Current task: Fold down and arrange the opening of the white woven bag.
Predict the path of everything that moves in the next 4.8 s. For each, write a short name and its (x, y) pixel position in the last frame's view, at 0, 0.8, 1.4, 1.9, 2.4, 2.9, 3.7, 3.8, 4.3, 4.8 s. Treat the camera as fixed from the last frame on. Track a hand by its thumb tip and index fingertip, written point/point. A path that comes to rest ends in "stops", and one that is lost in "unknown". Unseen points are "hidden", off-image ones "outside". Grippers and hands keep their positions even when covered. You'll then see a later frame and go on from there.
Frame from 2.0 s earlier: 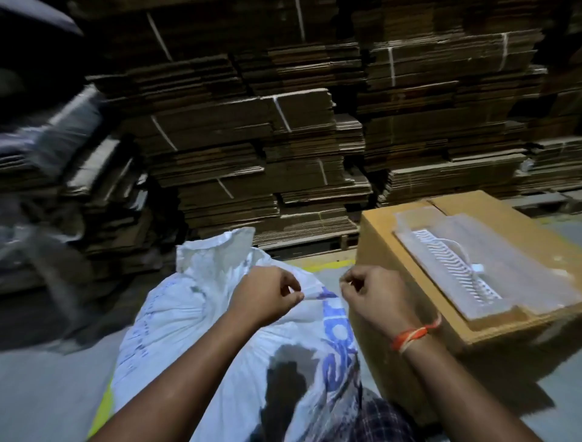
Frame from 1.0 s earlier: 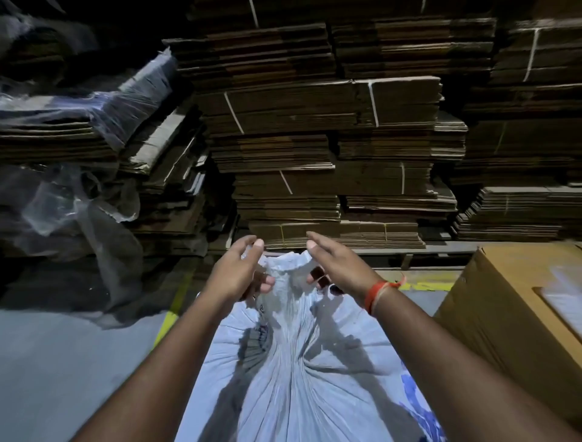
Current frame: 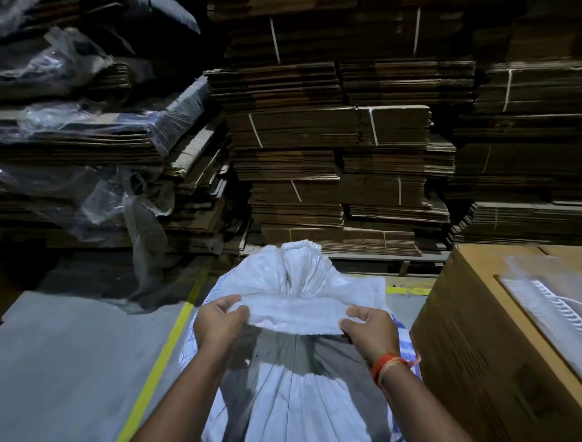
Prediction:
white woven bag: (296, 342) (300, 358) (298, 356) (305, 362) (303, 360) (300, 358) (305, 358) (302, 356) (298, 347) (296, 345)
left hand: (247, 312)/(242, 300) (233, 337)/(229, 329) (262, 315)/(278, 304) (205, 315)/(218, 307) (225, 322)/(237, 302) (298, 337)/(289, 301) (213, 388)/(212, 391) (208, 391)/(210, 392) (228, 345)/(229, 321) (252, 300)/(278, 283)
right hand: (340, 327)/(344, 317) (369, 340)/(369, 350) (325, 323)/(317, 313) (385, 331)/(385, 332) (364, 351)/(381, 352) (322, 314)/(312, 295) (370, 264)/(364, 259) (373, 265)/(365, 260) (341, 260)/(343, 245) (317, 330)/(323, 286)

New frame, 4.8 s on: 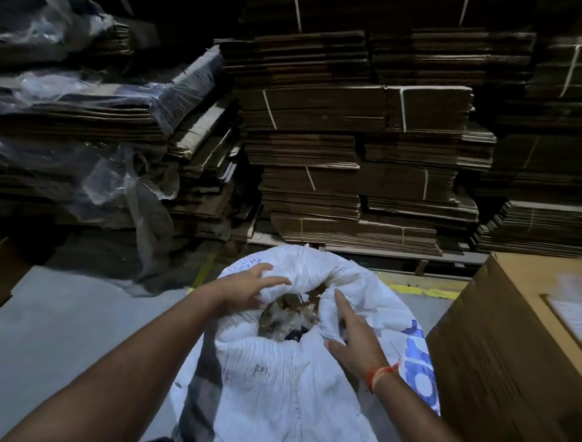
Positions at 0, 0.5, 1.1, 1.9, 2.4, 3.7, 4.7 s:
white woven bag: (302, 346) (302, 343) (301, 348) (307, 372) (305, 367) (307, 386) (301, 388)
left hand: (256, 302)/(285, 284) (248, 260)/(242, 265) (236, 279)/(248, 255) (257, 354)/(263, 332) (249, 354)/(254, 344) (224, 356)/(227, 324) (201, 366)/(204, 332)
right hand: (327, 342)/(336, 291) (405, 364)/(385, 343) (395, 374)/(385, 354) (346, 360)/(347, 344) (347, 332)/(341, 314) (344, 361)/(346, 340) (361, 421)/(351, 398)

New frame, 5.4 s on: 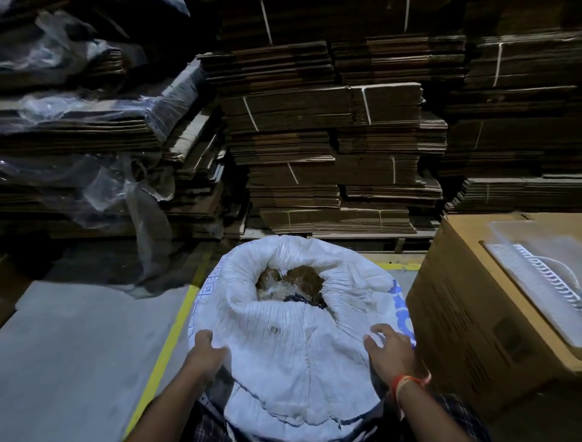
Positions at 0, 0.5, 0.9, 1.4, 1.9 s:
white woven bag: (300, 333) (297, 335) (290, 338) (297, 322) (296, 302)
left hand: (222, 355)/(210, 344) (212, 357)/(218, 337) (188, 385)/(196, 373) (201, 270)/(203, 268) (260, 248)/(255, 245)
right hand: (364, 338)/(369, 332) (367, 351)/(362, 332) (384, 380)/(375, 364) (363, 291)/(358, 286) (323, 256)/(320, 256)

